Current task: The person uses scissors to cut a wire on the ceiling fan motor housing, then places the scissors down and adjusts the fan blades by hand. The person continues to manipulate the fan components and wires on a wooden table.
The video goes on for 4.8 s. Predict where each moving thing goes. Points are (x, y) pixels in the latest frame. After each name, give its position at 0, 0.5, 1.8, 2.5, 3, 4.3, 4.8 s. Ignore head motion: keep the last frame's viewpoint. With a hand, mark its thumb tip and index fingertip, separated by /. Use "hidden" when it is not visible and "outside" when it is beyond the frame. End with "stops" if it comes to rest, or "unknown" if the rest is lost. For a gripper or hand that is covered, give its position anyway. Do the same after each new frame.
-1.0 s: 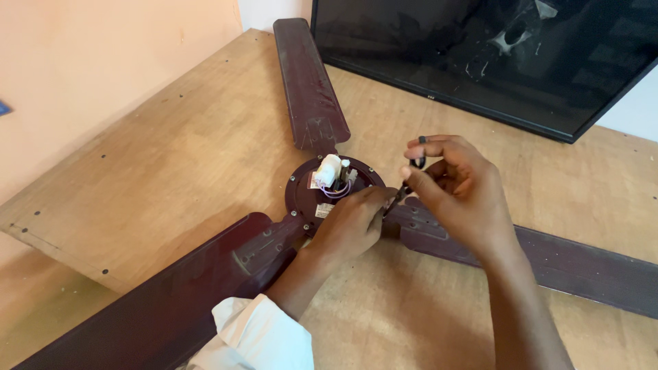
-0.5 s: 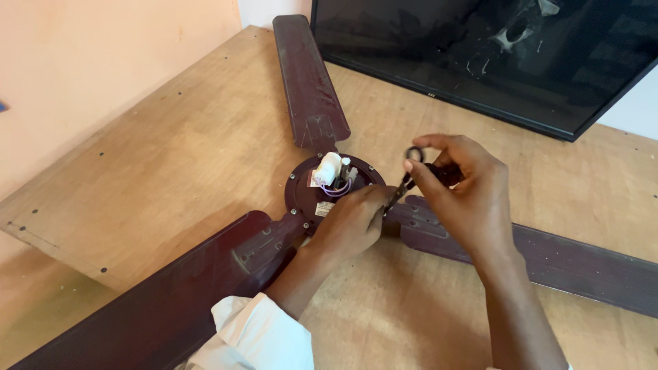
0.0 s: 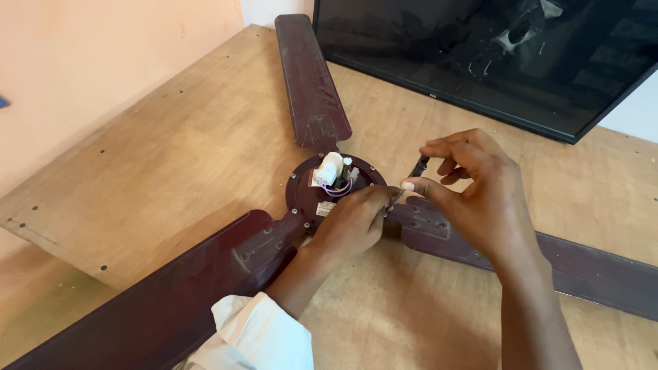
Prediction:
black-handled scissors: (412, 178) (413, 185) (410, 203) (406, 180) (417, 183) (408, 178) (405, 175)
right hand: (408, 184)/(424, 150) (395, 175)/(421, 148) (419, 228)/(402, 194) (407, 160)/(425, 151) (426, 162)/(430, 153) (414, 168)/(418, 146) (405, 165)/(413, 148)

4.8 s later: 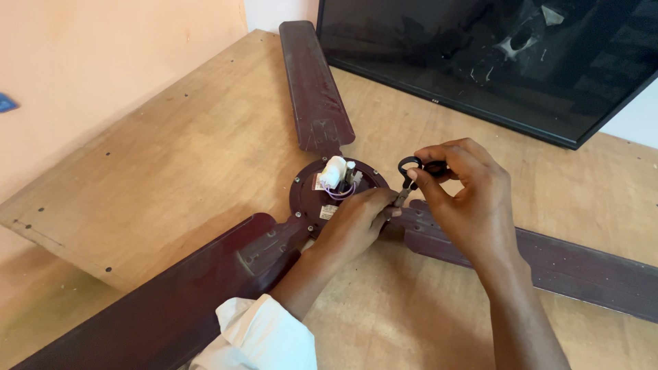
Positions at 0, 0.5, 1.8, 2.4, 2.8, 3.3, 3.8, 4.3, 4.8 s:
right hand: (412, 170)/(420, 154) (409, 170)/(417, 153) (423, 173)/(420, 161) (433, 180)/(428, 174) (401, 173)/(419, 156) (400, 167)/(412, 155) (430, 167)/(416, 154) (440, 177)/(415, 142) (427, 163)/(418, 143)

